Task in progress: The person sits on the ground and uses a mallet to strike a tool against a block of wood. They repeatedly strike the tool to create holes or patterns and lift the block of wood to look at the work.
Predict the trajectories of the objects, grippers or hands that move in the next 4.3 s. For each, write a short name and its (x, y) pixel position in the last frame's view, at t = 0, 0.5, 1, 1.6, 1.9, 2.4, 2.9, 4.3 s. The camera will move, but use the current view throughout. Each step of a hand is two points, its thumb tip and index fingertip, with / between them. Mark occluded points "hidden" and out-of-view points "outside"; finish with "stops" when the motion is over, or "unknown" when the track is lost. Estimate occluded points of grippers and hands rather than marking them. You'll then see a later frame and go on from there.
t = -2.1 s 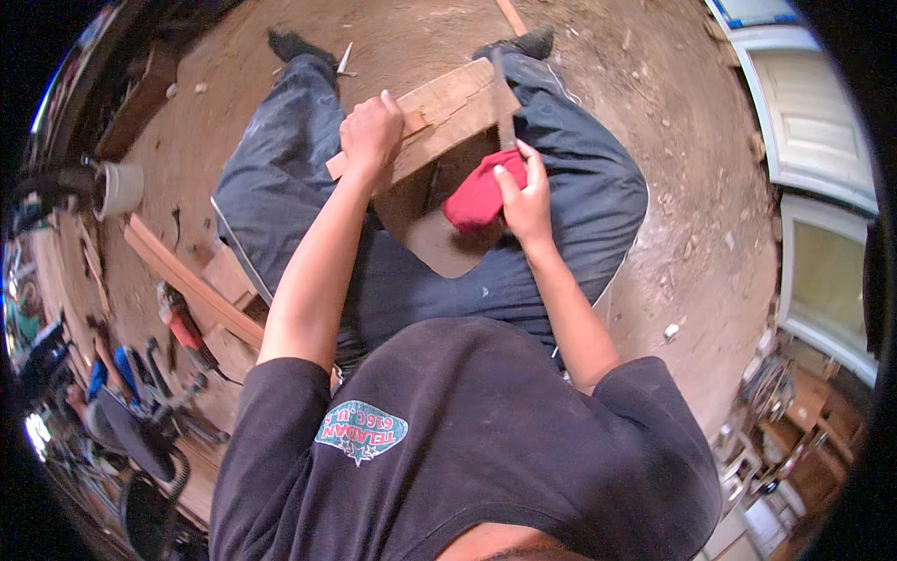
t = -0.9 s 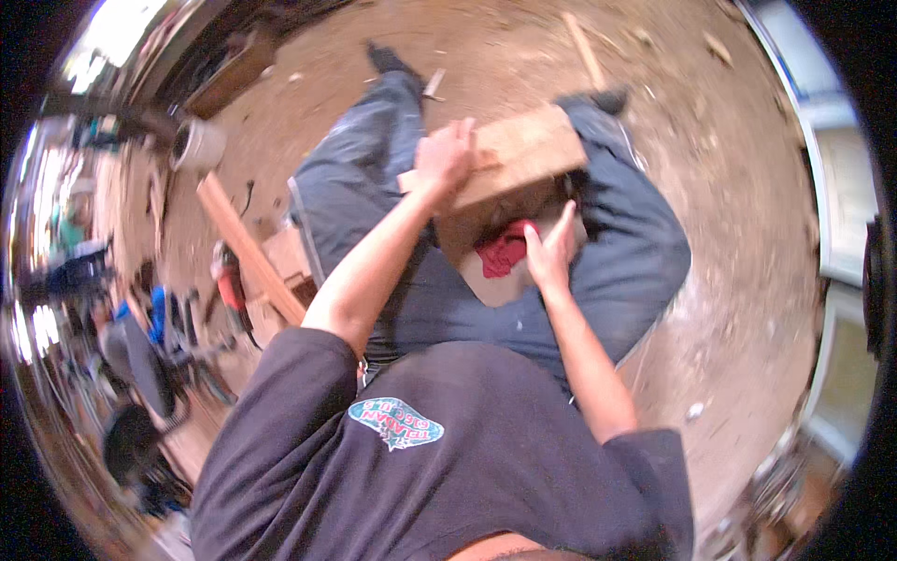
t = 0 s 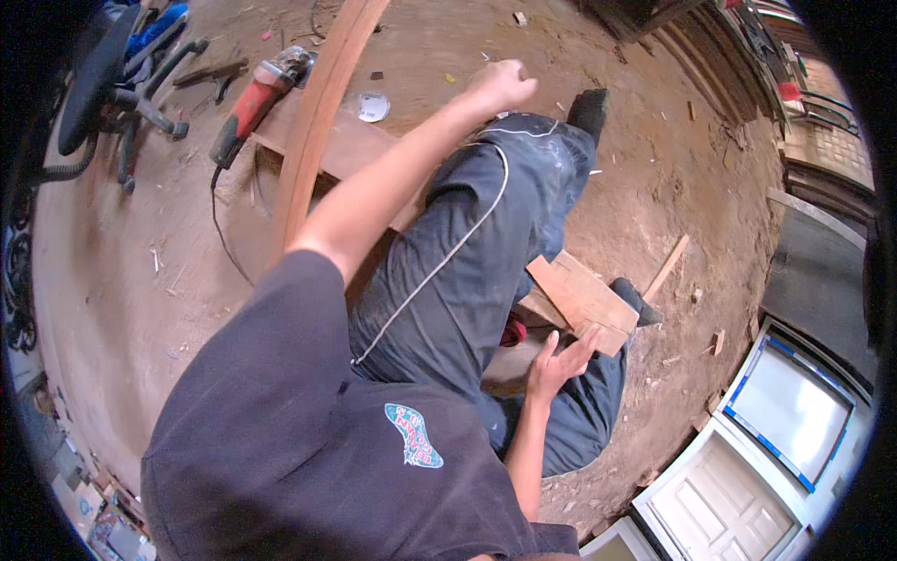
wooden-handled chisel: hidden (504, 110) (510, 98) (632, 111) (598, 348) (570, 354) (618, 317) (588, 280)
long thin wooden strip: (664, 269) (664, 269) (664, 269) (664, 269) (664, 269) (664, 269) (664, 269) (643, 303)
left hand: (532, 82)/(521, 81) (488, 121)/(485, 120) (500, 114)/(495, 104) (650, 138)/(661, 142) (591, 373)/(595, 365) (567, 386)/(573, 370) (620, 333)/(622, 317) (588, 295)/(592, 282)
right hand: (558, 335)/(598, 329) (551, 334)/(582, 316) (554, 332)/(586, 316) (521, 366)/(556, 353) (538, 388)/(583, 390) (528, 369)/(543, 363) (550, 381)/(575, 376) (573, 371)/(575, 377)

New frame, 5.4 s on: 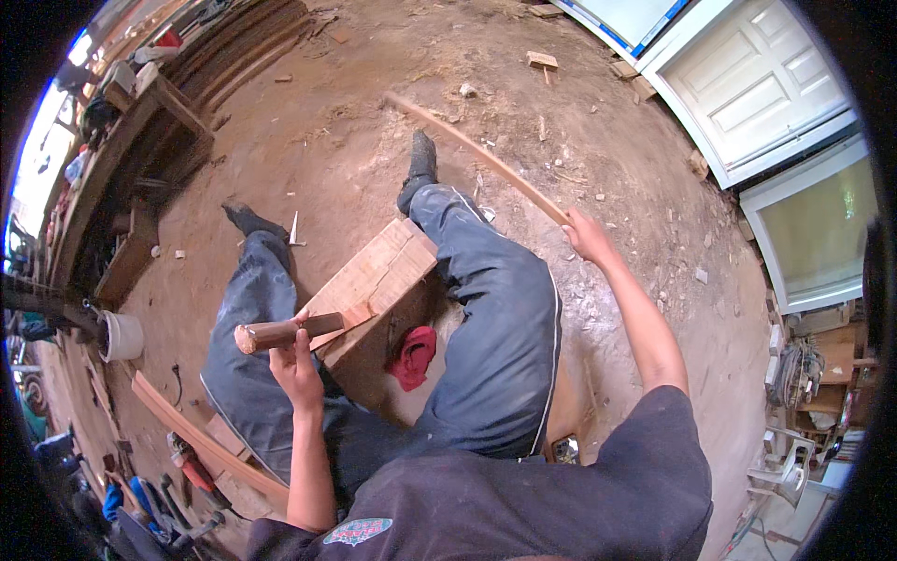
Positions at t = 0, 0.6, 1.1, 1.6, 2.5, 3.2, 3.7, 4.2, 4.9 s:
wooden mallet with holes: (542, 62) (542, 62) (535, 79) (544, 105) (544, 169) (541, 186) (514, 221) (505, 247) (517, 239)
long thin wooden strip: (484, 156) (592, 67) (598, 69) (614, 94) (673, 165) (675, 216) (687, 223) (663, 271) (546, 231)
left hand: (298, 331)/(295, 318) (307, 327)/(302, 316) (295, 328)/(292, 317) (292, 329)/(291, 317) (287, 321)/(289, 309) (287, 318)/(291, 309) (287, 317)/(292, 308) (280, 321)/(287, 310) (279, 317)/(285, 309)
right hand: (565, 227)/(570, 218) (627, 92)/(627, 89) (662, 76)/(652, 80) (688, 119)/(665, 112) (777, 246)/(746, 211) (778, 275)/(743, 246) (788, 293)/(760, 258) (779, 343)/(755, 308) (591, 323)/(593, 303)

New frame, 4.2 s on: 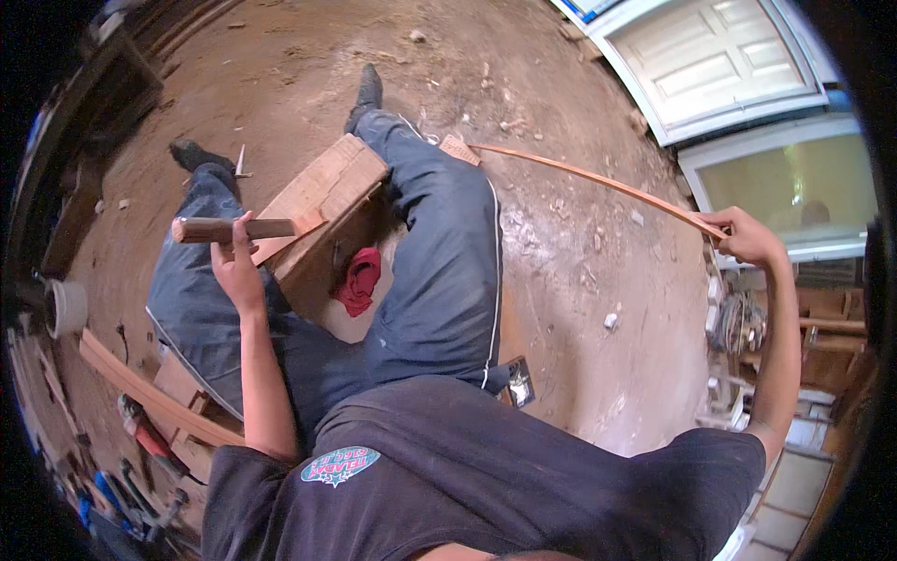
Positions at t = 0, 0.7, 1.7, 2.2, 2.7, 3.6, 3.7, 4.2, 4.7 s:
wooden-handled chisel: (231, 230) (234, 225) (238, 239) (241, 237) (243, 219) (257, 205) (249, 207) (244, 211) (252, 213)
wooden mallet with holes: (458, 150) (462, 168) (462, 168) (475, 168) (498, 107) (324, 175) (320, 161) (354, 139) (366, 179)
long thin wooden strip: (605, 181) (490, 153) (491, 166) stops
left hand: (236, 223)/(242, 216) (235, 218)/(240, 215) (248, 237)/(242, 226) (248, 234)/(242, 223) (245, 209)/(250, 203) (274, 202)/(262, 187) (264, 206)/(253, 188) (259, 207)/(253, 195) (270, 206)/(260, 192)
right hand: (723, 248)/(696, 219) (535, 247)/(536, 229) (449, 219)/(451, 222) (470, 181)/(458, 185) (499, 144)/(498, 148) (358, 189)/(366, 189) (357, 178)/(366, 180) (381, 174)/(385, 170) (389, 204)/(393, 206)

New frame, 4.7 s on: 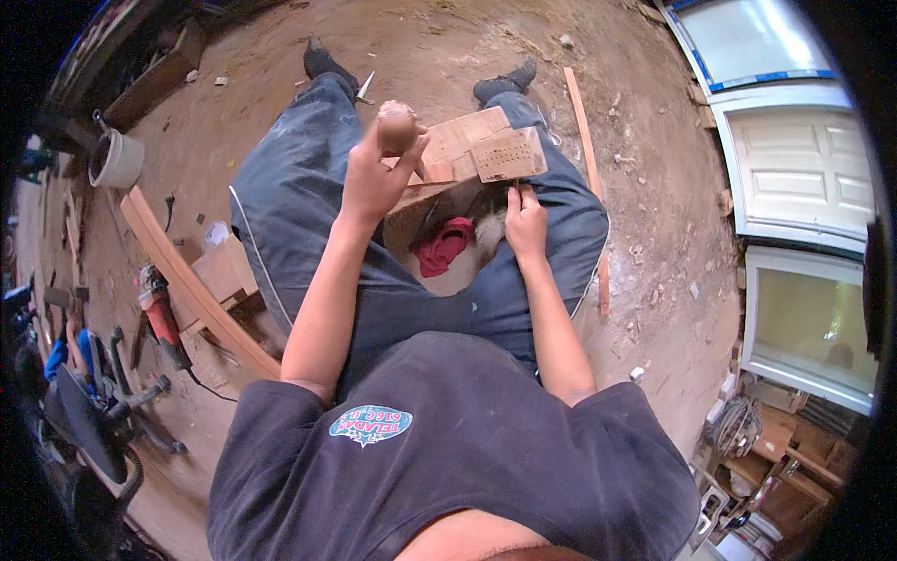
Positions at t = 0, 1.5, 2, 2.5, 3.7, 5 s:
wooden-handled chisel: (398, 137) (448, 144) (451, 142) (458, 138) (486, 131) (484, 132)
wooden mallet with holes: (509, 156) (515, 158) (514, 157) (520, 159) (744, 84) (774, 88)
left hand: (423, 139)/(413, 121) (466, 146)/(451, 124) (465, 142)/(450, 122) (477, 141)/(460, 129) (498, 144)/(481, 125) (495, 142)/(477, 125)
right hand: (515, 187)/(514, 189) (504, 188)/(496, 199) (504, 188)/(498, 201) (507, 189)/(499, 199) (711, 158)/(681, 154) (711, 138)/(687, 142)

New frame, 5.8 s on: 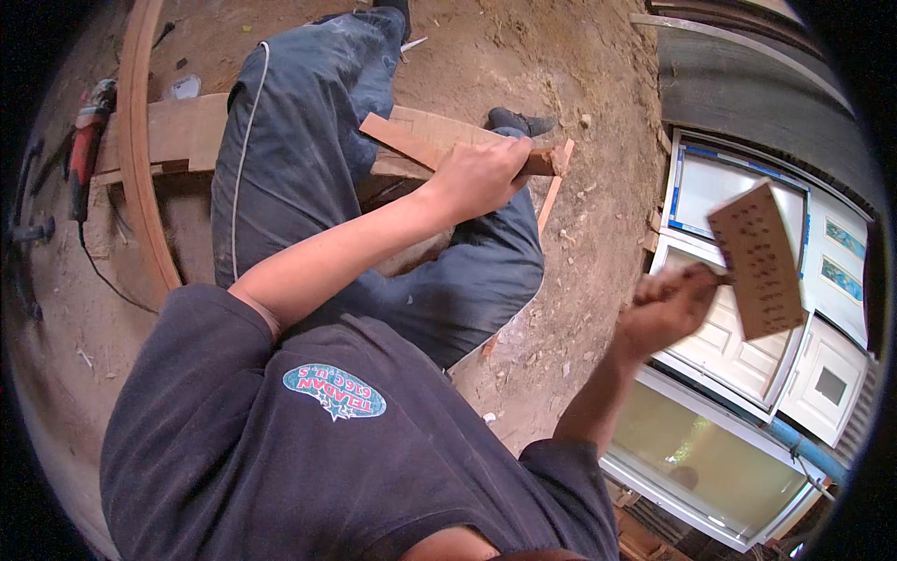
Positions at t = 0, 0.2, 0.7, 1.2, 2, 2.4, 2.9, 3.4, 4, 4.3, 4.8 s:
wooden mallet with holes: (755, 262) (643, 197) (769, 244) (761, 248) (762, 281) (751, 302) (621, 213) (698, 234) (718, 286) (786, 314) (618, 207)
right hand: (696, 269)/(679, 265) (625, 249)/(626, 246) (715, 273)/(696, 275) (708, 261)/(692, 258) (694, 276)/(682, 268) (701, 284)/(683, 275) (599, 264)/(599, 255) (658, 270)/(646, 276) (652, 276)/(633, 282) (738, 312)/(703, 319) (609, 252)/(601, 267)

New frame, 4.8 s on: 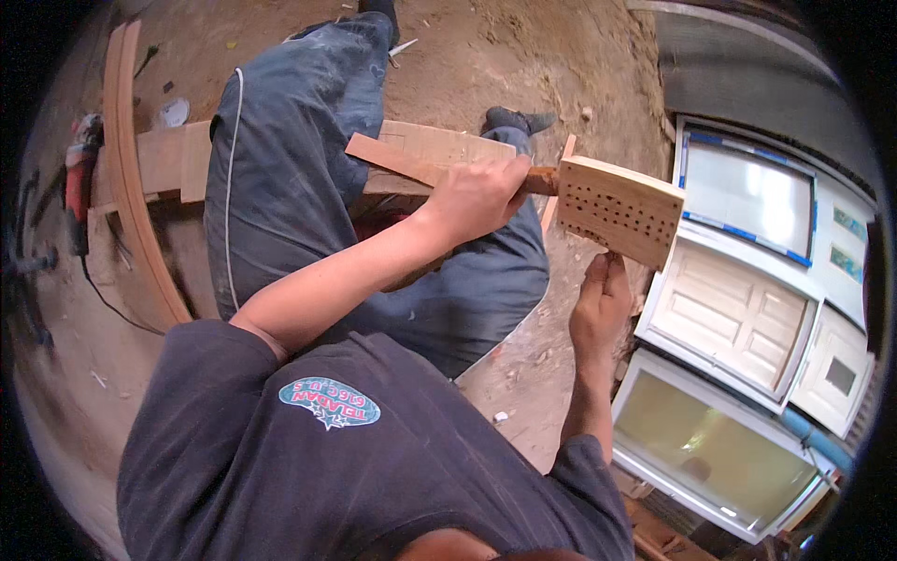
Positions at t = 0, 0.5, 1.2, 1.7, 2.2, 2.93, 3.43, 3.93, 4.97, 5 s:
wooden-handled chisel: (523, 180) (493, 161) (515, 158) (495, 149) (519, 170) (522, 165) (521, 168) stops
wooden mallet with holes: (618, 213) (520, 262) (473, 201) (503, 208) (664, 246) (667, 221) (800, 337) (640, 213) (828, 326) (831, 357)
left hand: (522, 190)/(516, 173) (509, 183)/(498, 159) (538, 174)/(527, 153) (527, 162)/(510, 163) (543, 177)/(531, 176) (547, 177)/(537, 164) (544, 181)/(536, 172) (547, 181)/(539, 170) (536, 184)/(519, 170) (536, 184)/(520, 169)
right hand: (610, 262)/(602, 276) (502, 292)/(487, 307) (461, 234)/(443, 244) (495, 235)/(473, 241) (633, 277)/(618, 269) (649, 264)/(638, 263) (745, 311)/(715, 305) (635, 257)/(619, 261) (756, 315)/(729, 322) (782, 341)/(751, 348)

